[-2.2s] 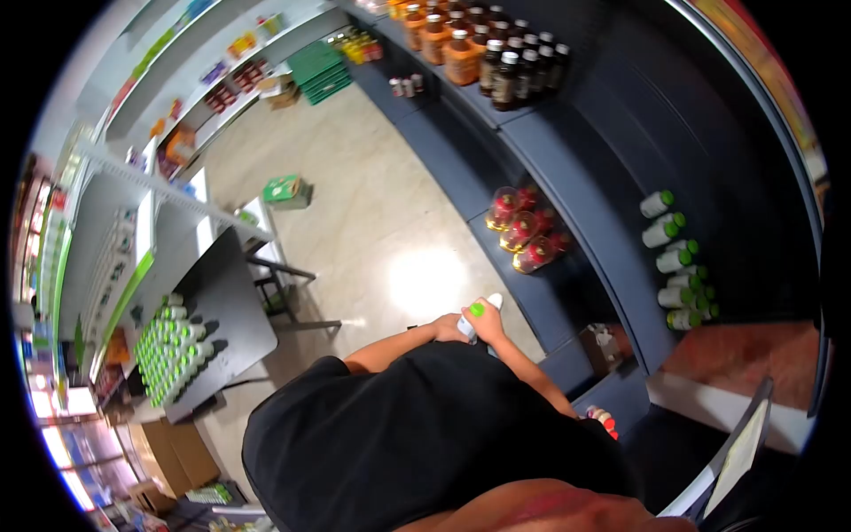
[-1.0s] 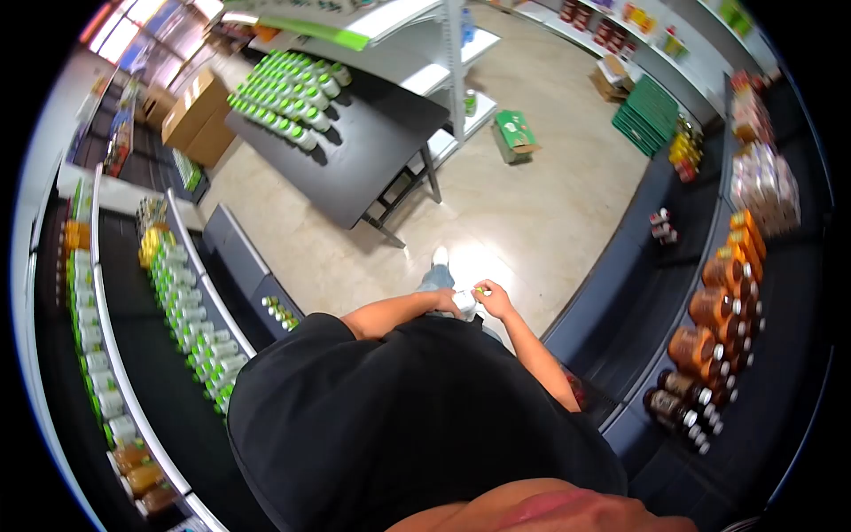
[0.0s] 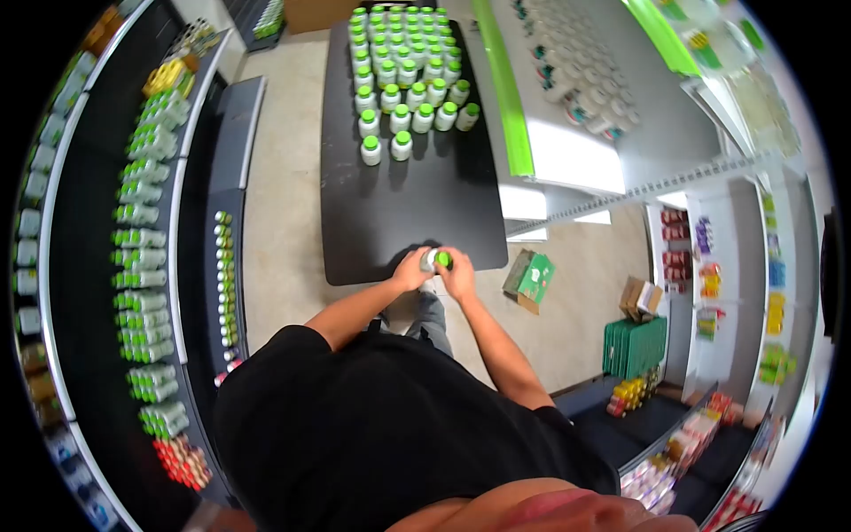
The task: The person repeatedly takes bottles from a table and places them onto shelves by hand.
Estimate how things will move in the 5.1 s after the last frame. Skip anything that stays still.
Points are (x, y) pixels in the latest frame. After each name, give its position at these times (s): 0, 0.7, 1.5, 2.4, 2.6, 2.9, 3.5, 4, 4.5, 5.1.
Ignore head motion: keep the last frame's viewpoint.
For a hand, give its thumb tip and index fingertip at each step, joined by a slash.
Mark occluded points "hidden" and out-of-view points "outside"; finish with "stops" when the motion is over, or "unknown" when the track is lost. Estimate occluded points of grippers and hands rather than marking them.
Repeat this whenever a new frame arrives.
white bottle with green cap: (435, 261) (429, 151) (424, 140) stops
left hand: (433, 273)/(429, 247) (436, 174)/(427, 162) (425, 419)/(423, 419) (444, 443)/(443, 438) (419, 461)/(416, 458) (358, 516)/(352, 514) outside outside outside outside
right hand: (437, 264)/(442, 251) (432, 145)/(435, 134) (456, 288)/(451, 281) (409, 378)/(408, 378) (375, 397)/(374, 395) (341, 409)/(341, 406) (280, 434)/(280, 430) (256, 473)/(258, 472) outside outside

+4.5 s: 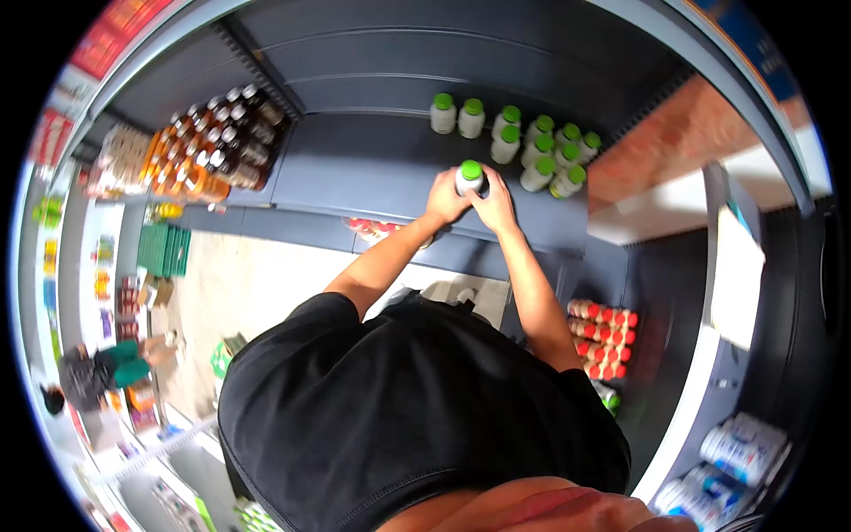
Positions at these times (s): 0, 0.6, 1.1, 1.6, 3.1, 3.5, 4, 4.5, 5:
white bottle with green cap: (468, 178) (405, 237) (296, 321) (241, 370) (231, 472) (232, 486) (243, 501) stops
left hand: (476, 194)/(467, 175) (396, 263)/(389, 238) (281, 346)/(285, 337) (228, 400)/(224, 390) (232, 483)/(237, 475) (226, 496)/(230, 488) (232, 507)/(236, 501) (250, 459)/(253, 453) (248, 358)/(250, 356)
right hand: (470, 189)/(484, 169) (389, 233)/(393, 224) (273, 315)/(281, 315) (216, 367)/(231, 374) (221, 483)/(218, 482) (226, 493)/(223, 495) (236, 507)/(235, 511) (243, 510)/(244, 518) (241, 453)/(243, 455)

